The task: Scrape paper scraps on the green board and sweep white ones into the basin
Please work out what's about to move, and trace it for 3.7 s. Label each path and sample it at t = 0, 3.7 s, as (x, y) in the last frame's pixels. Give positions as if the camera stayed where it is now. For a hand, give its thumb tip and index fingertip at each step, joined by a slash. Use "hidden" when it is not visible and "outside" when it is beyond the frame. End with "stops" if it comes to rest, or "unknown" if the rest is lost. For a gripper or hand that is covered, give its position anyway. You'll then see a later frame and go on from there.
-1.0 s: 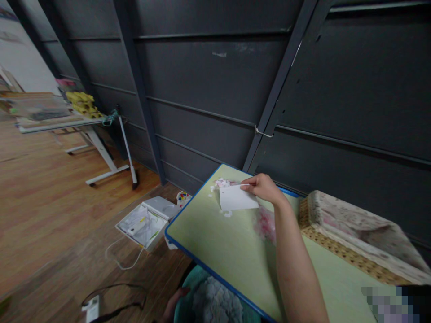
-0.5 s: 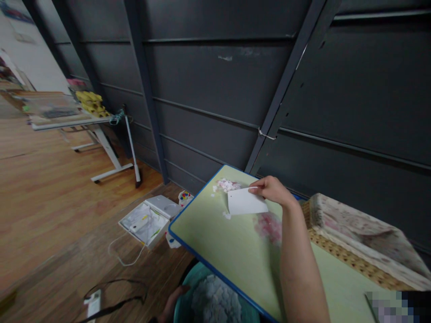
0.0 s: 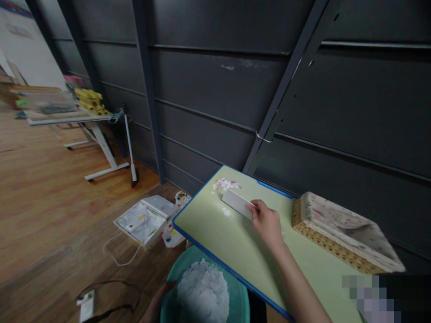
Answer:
white scraper card: (238, 204) (225, 191)
left hand: (170, 286)/(170, 285) (165, 260)/(177, 253)
right hand: (250, 205)/(249, 205) (233, 185)/(232, 191)

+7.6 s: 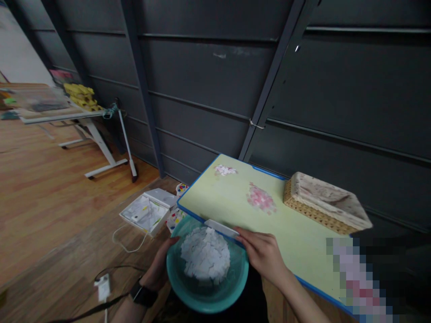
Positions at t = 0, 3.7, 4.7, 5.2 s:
white scraper card: (222, 229) (234, 181) (238, 182) (229, 179)
right hand: (241, 240)/(231, 231) (244, 178)/(242, 181) (247, 176)/(244, 179) (238, 176)/(236, 180)

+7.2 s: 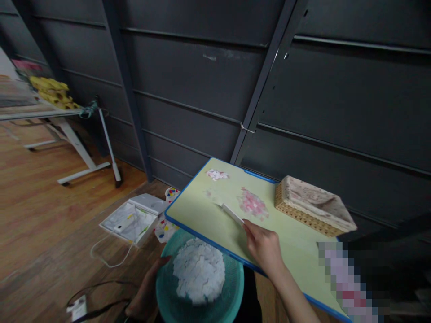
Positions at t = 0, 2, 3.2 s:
white scraper card: (233, 215) (255, 183) (335, 223)
teal plastic basin: (200, 279) (202, 279) (207, 310)
left hand: (170, 257)/(175, 259) (170, 270)/(170, 265) (180, 291)/(183, 284)
right hand: (249, 229)/(241, 222) (265, 187)/(262, 184) (344, 240)/(343, 241)

